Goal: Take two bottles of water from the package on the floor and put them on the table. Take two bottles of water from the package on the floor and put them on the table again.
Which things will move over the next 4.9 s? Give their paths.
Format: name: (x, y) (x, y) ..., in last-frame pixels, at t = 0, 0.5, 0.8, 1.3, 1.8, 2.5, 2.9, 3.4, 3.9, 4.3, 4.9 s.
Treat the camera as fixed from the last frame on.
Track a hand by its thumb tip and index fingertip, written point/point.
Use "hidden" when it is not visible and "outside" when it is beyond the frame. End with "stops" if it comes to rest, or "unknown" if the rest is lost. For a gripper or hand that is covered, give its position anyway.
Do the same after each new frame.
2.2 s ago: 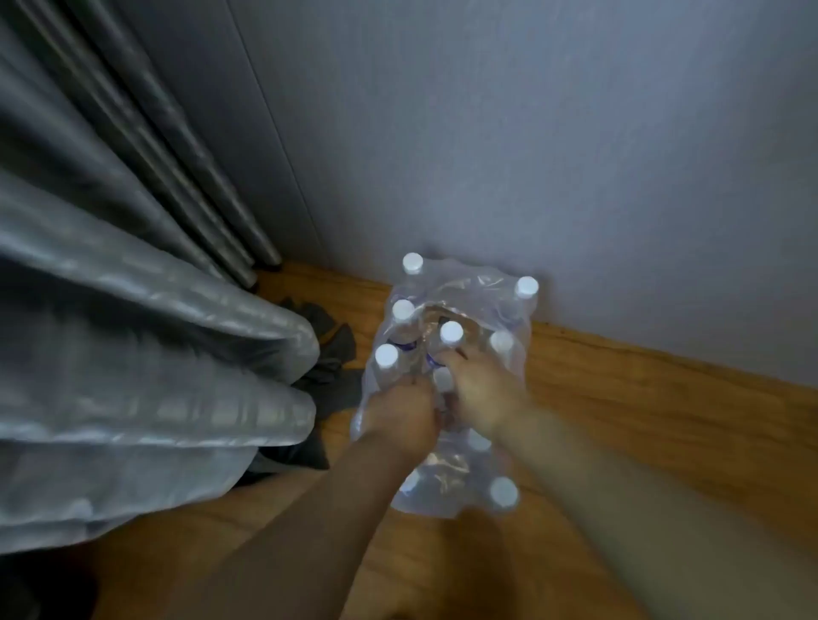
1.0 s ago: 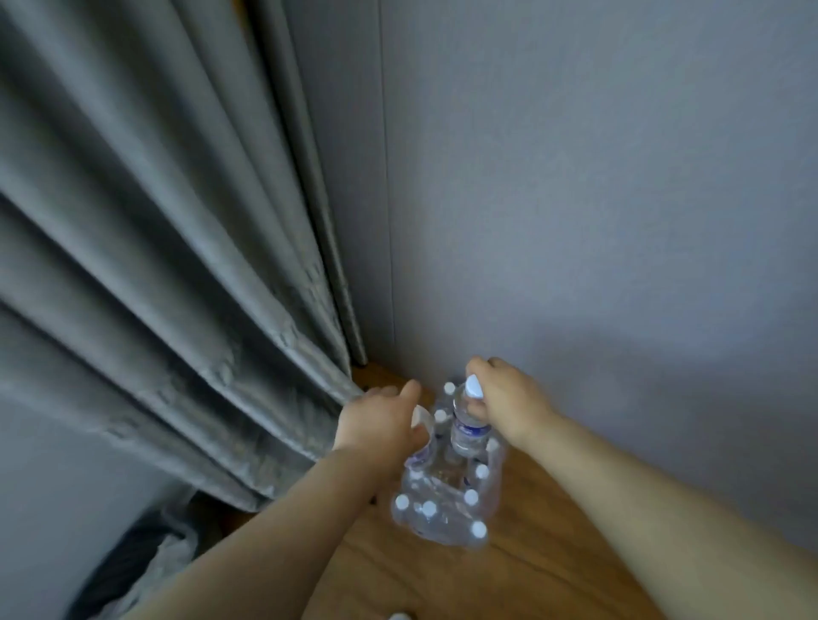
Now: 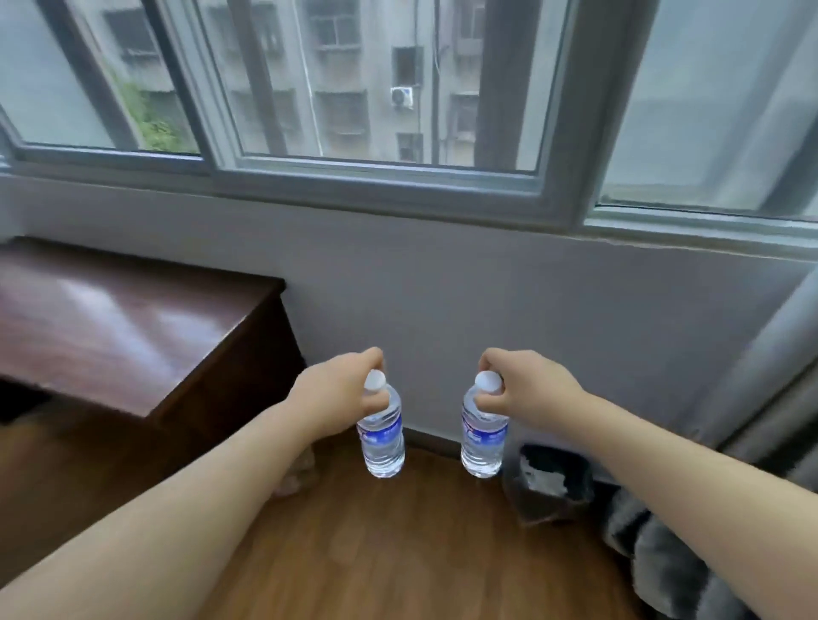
clear water bottle with blue label: (380, 428) outside outside (16, 287) (87, 279) (99, 286) stops
clear water bottle with blue label: (484, 427) (126, 396) (60, 358) (89, 282) (128, 280) stops
left hand: (384, 386)/(378, 375) outside outside outside (68, 248)/(67, 245) (65, 269)/(63, 262) (106, 322)/(112, 323) (278, 433)/(283, 435) (559, 557)/(568, 563) (795, 619)/outside outside
right hand: (480, 393)/(485, 378) (83, 354)/(102, 342) (2, 315)/(30, 305) (51, 247)/(67, 242) (102, 248)/(116, 245) (118, 263)/(134, 259) (162, 327)/(170, 327) (329, 545)/(334, 533) outside outside outside

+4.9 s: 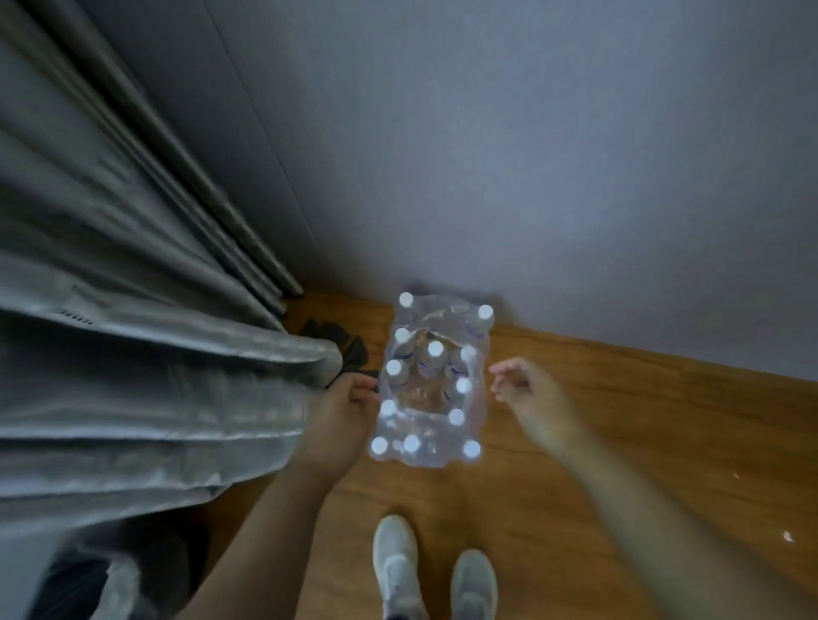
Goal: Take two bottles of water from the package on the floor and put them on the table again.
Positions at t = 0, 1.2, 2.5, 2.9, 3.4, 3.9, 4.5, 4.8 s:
left hand: (377, 400)/(375, 384) (408, 366)/(393, 354) unknown
right hand: (497, 384)/(487, 377) (434, 355)/(440, 341) unknown

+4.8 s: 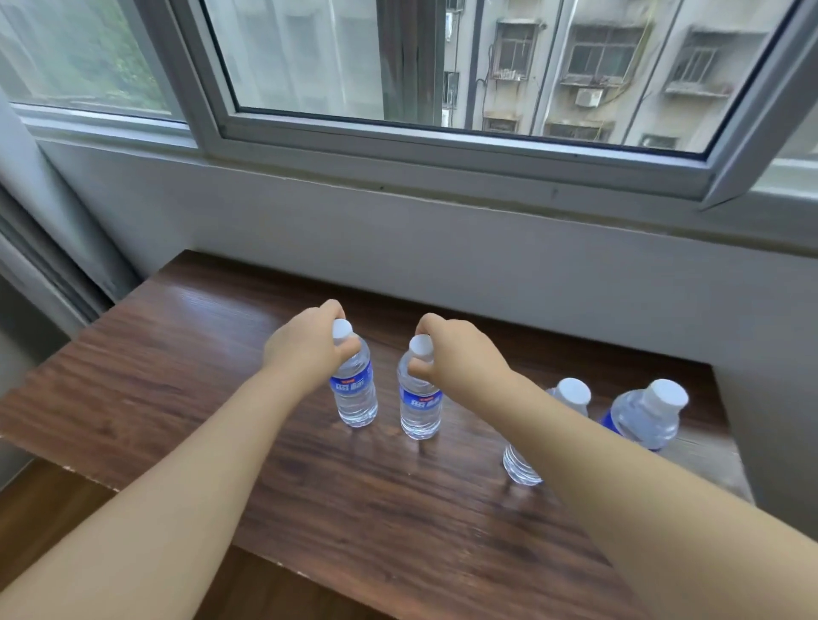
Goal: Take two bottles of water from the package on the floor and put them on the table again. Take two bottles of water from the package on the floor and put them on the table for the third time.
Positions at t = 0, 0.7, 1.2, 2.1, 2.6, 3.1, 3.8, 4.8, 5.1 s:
left hand: (348, 335)/(338, 328) (330, 390)/(313, 392) (587, 589)/(588, 592) outside unknown
right hand: (416, 356)/(422, 336) (441, 380)/(454, 371) outside unknown

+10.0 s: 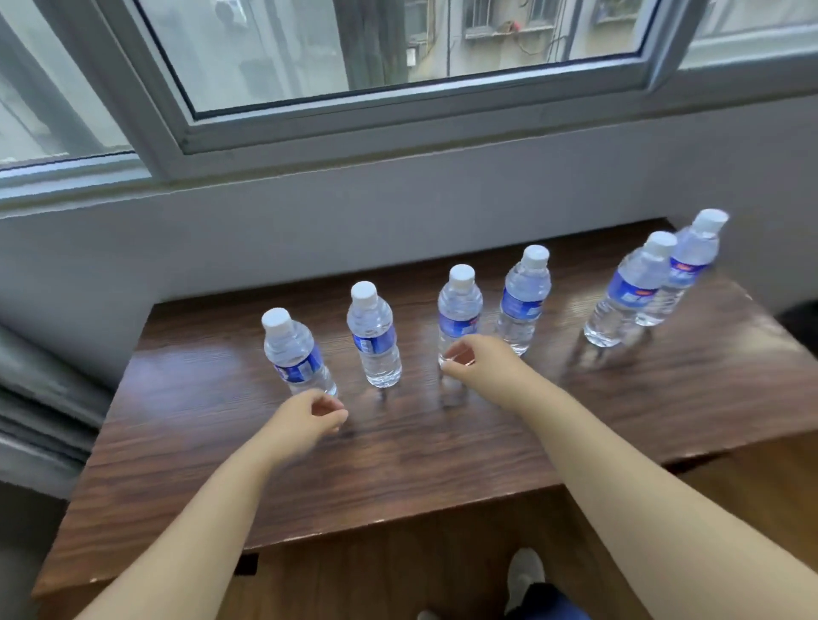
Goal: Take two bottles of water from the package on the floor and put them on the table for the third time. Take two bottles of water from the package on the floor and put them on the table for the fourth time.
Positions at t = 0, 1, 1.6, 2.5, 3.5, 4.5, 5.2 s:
left hand: (345, 414)/(343, 413) outside outside outside outside outside outside
right hand: (443, 363)/(443, 356) outside outside outside outside outside outside

